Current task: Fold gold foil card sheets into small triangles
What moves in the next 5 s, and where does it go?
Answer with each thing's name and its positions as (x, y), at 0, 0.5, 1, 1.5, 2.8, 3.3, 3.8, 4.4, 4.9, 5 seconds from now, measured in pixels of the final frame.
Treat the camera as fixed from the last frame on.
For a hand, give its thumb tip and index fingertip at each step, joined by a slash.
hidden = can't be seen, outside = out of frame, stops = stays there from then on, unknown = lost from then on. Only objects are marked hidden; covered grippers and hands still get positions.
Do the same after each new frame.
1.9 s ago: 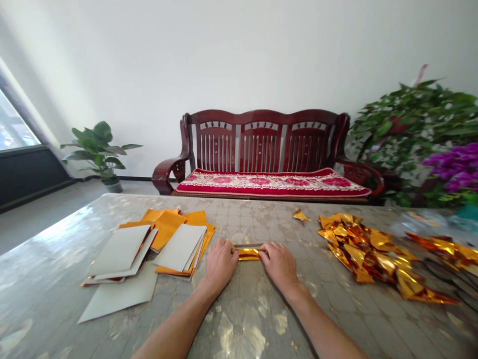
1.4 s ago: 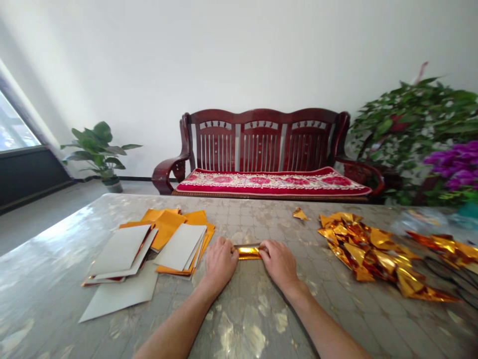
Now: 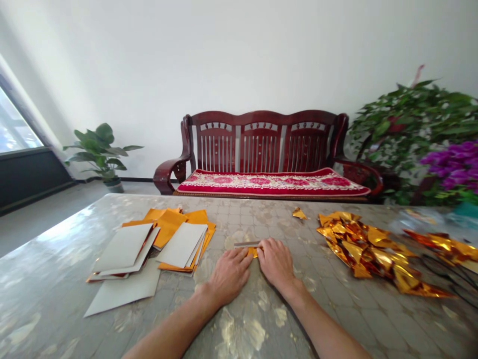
left hand: (249, 269)/(256, 258) (244, 270)/(248, 255) (252, 278)/(253, 269) (243, 280)/(249, 279) (244, 262)/(250, 251) (231, 261)/(241, 262) (228, 260)/(240, 258) (238, 257)/(238, 259) stops
right hand: (260, 248)/(260, 249) (261, 249)/(263, 249) (265, 247)/(266, 247) (258, 261)/(254, 261) (248, 263)/(248, 262) (250, 256)/(248, 258) (251, 252)/(252, 258) stops

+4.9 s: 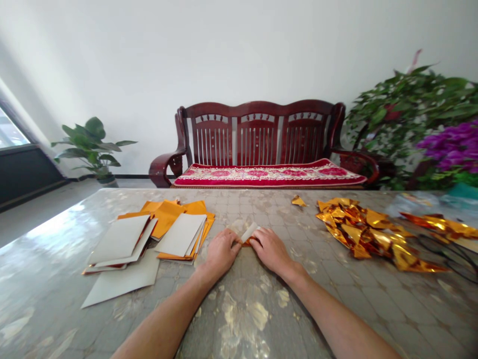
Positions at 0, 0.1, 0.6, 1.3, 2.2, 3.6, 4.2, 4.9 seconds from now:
gold foil sheet: (246, 237) (247, 237) (247, 241) (248, 243) (248, 243) (248, 239) (249, 239) (256, 244)
left hand: (238, 243)/(239, 246) (238, 243)/(239, 247) (240, 245)/(240, 250) (242, 243)/(239, 248) (241, 245)/(238, 249) (252, 255)/(252, 260) (252, 254)/(253, 252) (256, 263)/(258, 256)
right hand: (252, 238)/(253, 244) (252, 239)/(253, 243) (253, 240)/(254, 244) (253, 241)/(254, 244) (256, 239)/(254, 239) (253, 242)/(254, 244) (258, 240)/(255, 240) (262, 236)/(261, 236)

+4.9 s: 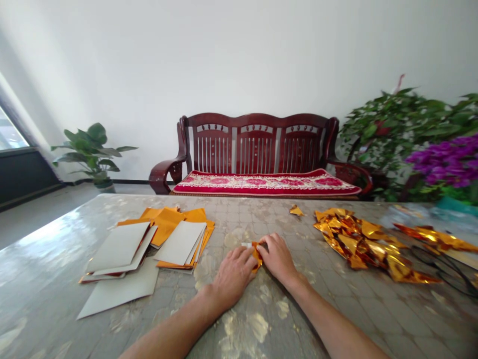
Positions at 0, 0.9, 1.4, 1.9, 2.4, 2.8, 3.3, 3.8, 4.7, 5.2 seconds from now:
gold foil sheet: (255, 253) (256, 256) (253, 260) (253, 263) (253, 263) (254, 264) (254, 263) (254, 264) (253, 258) (248, 253)
left hand: (256, 272)/(257, 265) (256, 274)/(257, 264) (254, 273)/(253, 260) (254, 273)/(253, 260) (254, 273)/(254, 257) (254, 273)/(253, 259) (254, 273)/(253, 259) (252, 272)/(252, 258) (256, 275)/(255, 277) (244, 266)/(244, 267)

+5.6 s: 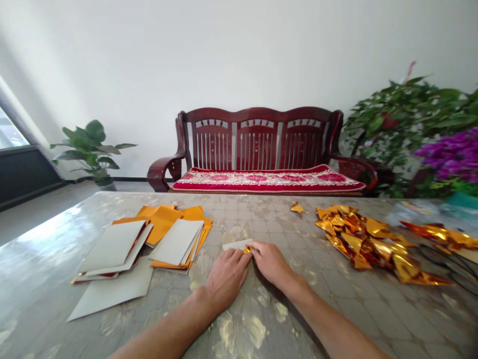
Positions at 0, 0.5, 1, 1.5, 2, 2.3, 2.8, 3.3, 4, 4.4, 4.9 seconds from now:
left hand: (247, 265)/(252, 259) (243, 265)/(248, 265) (242, 260)/(239, 260) (237, 257)/(239, 258) (233, 246)/(233, 254) (232, 247)/(233, 253) (233, 247)/(233, 253) (236, 253)/(237, 257) (240, 257)/(241, 261) (234, 255)/(239, 260) (229, 250)/(236, 253)
right hand: (253, 250)/(242, 246) (260, 244)/(252, 243) (254, 248)/(254, 250) (251, 245)/(251, 248) (250, 246)/(247, 245) (249, 245)/(247, 245) (248, 245)/(248, 247) (249, 248)/(247, 249) (249, 250)/(251, 254) (245, 253)/(237, 254) (242, 254)/(244, 259)

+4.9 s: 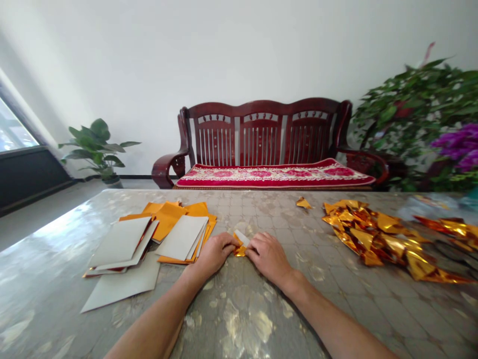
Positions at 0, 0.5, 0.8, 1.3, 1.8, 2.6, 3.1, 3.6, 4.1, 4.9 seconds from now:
gold foil sheet: (240, 245) (240, 246) (240, 246) (241, 246) (242, 246) (244, 245) (248, 250) (247, 250) (246, 252) (245, 254)
right hand: (248, 249)/(250, 254) (247, 249)/(246, 247) (249, 250)/(247, 248) (248, 248)/(246, 246) (252, 248)/(245, 243) (252, 247)/(249, 239) (255, 244)/(249, 237) (257, 244)/(250, 238) (257, 246)/(250, 243) (254, 249)/(247, 250)

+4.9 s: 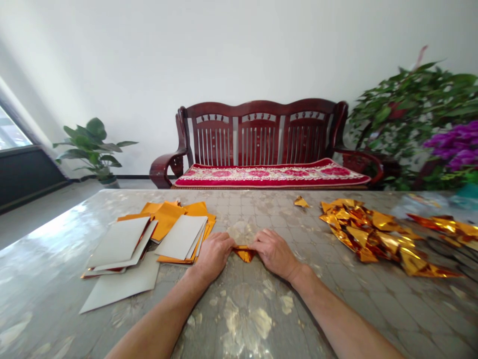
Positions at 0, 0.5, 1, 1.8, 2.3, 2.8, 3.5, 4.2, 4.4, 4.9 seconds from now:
gold foil sheet: (244, 252) (245, 253) (244, 252) (245, 252) (243, 235) (247, 240) (245, 261) (250, 256) (250, 257) (244, 249)
left hand: (233, 244)/(236, 250) (235, 249)/(232, 254) (232, 246)/(231, 244) (237, 244)/(238, 245) (235, 238)/(237, 244) (248, 253)/(248, 257) (243, 241)/(243, 245) (246, 240)/(242, 246) (246, 244)/(244, 248) (244, 238)/(238, 240)
right hand: (254, 247)/(246, 249) (258, 249)/(250, 252) (252, 246)/(254, 246) (254, 248)/(255, 250) (256, 234)/(255, 233) (247, 237)/(252, 248) (244, 246)/(246, 256) (247, 243)/(248, 250) (247, 244)/(248, 249) (247, 242)/(246, 246)

